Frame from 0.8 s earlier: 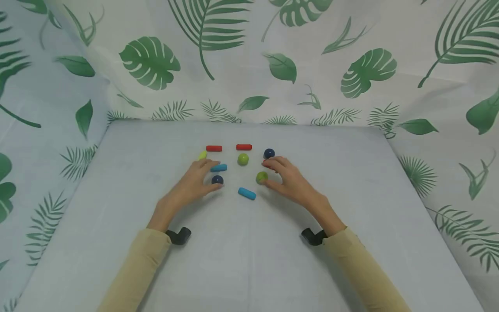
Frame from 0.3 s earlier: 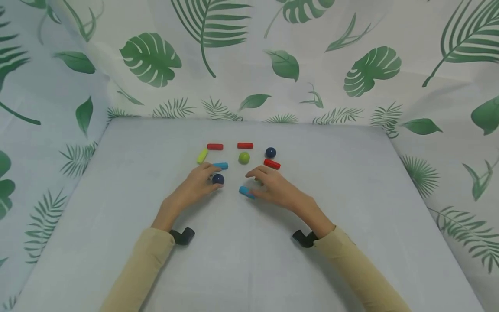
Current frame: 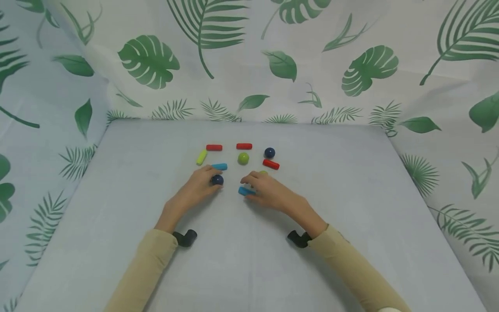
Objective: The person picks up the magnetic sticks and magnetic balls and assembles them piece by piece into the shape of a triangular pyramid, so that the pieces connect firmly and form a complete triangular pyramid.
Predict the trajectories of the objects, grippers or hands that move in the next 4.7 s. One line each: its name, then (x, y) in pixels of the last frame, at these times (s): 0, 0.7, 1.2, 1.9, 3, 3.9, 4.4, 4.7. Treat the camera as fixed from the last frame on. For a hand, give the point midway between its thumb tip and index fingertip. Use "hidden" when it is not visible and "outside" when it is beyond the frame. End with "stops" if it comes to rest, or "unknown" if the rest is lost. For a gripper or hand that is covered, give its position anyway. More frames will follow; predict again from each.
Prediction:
light blue magnetic stick: (246, 192) (243, 188) (238, 186) stops
green magnetic ball: (264, 174) (264, 174) (264, 174) (264, 174) (264, 174) (262, 176) (254, 179) (250, 183)
right hand: (252, 191) (249, 189) (243, 186) (242, 183) (263, 171) (267, 175) (259, 180) (256, 182)

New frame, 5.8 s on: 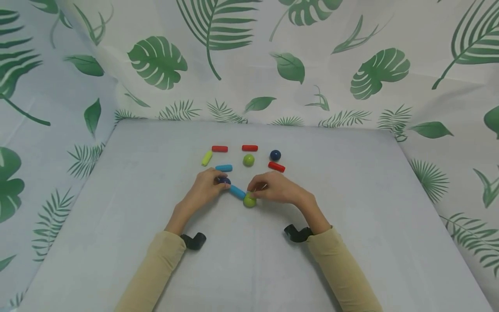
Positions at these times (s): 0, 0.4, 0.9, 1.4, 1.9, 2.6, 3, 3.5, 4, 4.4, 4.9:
red magnetic stick: (277, 166) (277, 166) (276, 166) (276, 167) (272, 170) (262, 174) (253, 175) (245, 178) stops
right hand: (258, 194) (270, 176) (284, 166) (286, 168) (282, 169) (272, 173) (263, 175) (256, 177) (259, 167) (257, 160) (254, 162)

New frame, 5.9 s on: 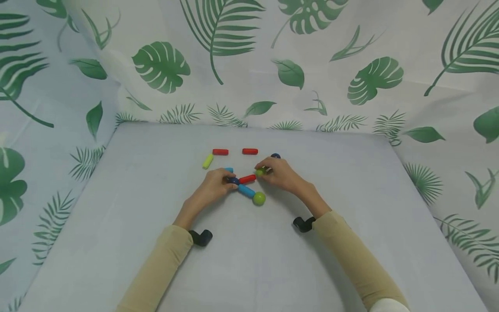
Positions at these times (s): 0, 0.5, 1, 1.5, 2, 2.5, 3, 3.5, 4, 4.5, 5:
green magnetic ball: (259, 198) (260, 197) (263, 195) (263, 194) (264, 192) (264, 192) (264, 191) stops
green magnetic ball: (260, 172) (259, 173) (255, 169) (254, 169) (249, 166) stops
red magnetic stick: (249, 151) (249, 151) (249, 151) (249, 151) (249, 152) (255, 155) (262, 165) (260, 172) (256, 177) stops
right hand: (266, 173) (266, 172) (267, 161) (262, 150) (258, 153) (264, 156) (271, 166) (270, 172) (266, 174) (267, 176) (267, 182)

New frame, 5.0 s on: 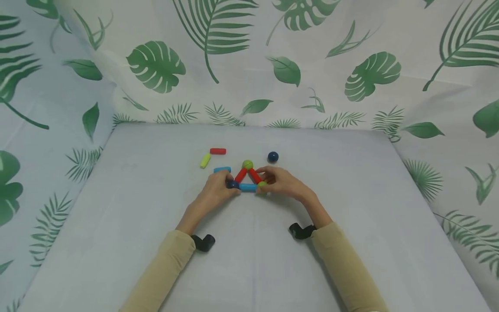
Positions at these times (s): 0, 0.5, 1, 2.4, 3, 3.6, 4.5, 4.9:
light blue magnetic stick: (222, 170) (225, 169) (226, 169) (239, 175) stops
yellow magnetic stick: (205, 160) (205, 160) (205, 160) hidden (207, 155) (212, 156) (244, 157) (249, 160)
left hand: (246, 186) (236, 169) (237, 170) (242, 164) (219, 155) (221, 156) (253, 157) (257, 161)

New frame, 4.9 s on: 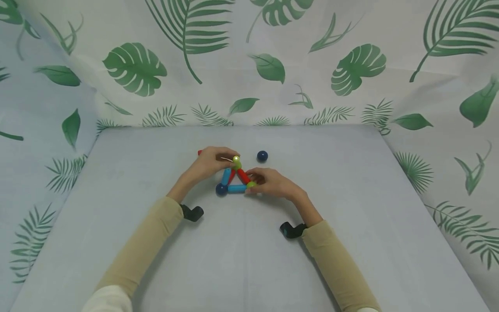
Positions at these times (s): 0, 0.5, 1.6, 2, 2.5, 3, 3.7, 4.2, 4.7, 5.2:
red magnetic stick: (200, 153) (200, 153) (209, 154) (210, 154) (214, 158) (230, 161) (250, 177) stops
left hand: (245, 162) (243, 164) (219, 155) (222, 155) (225, 156) (238, 160) (259, 175) (257, 176) (243, 165) (234, 180)

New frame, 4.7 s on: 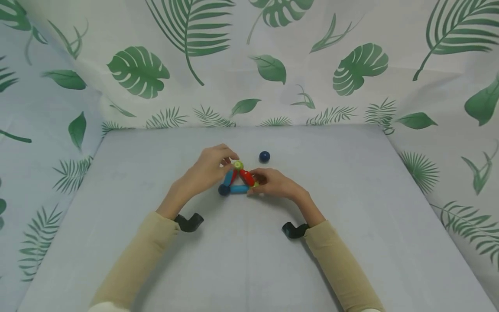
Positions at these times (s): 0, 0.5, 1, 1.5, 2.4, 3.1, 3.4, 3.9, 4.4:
dark blue magnetic ball: (264, 157) (264, 157) (264, 157) (264, 157) (263, 159) (255, 160) (248, 164) (242, 167) (241, 169)
left hand: (245, 165) (236, 181) (235, 185) stops
right hand: (256, 184) (256, 183) (266, 175) (277, 155) (269, 158) (261, 159) (255, 162) (248, 167) (244, 169)

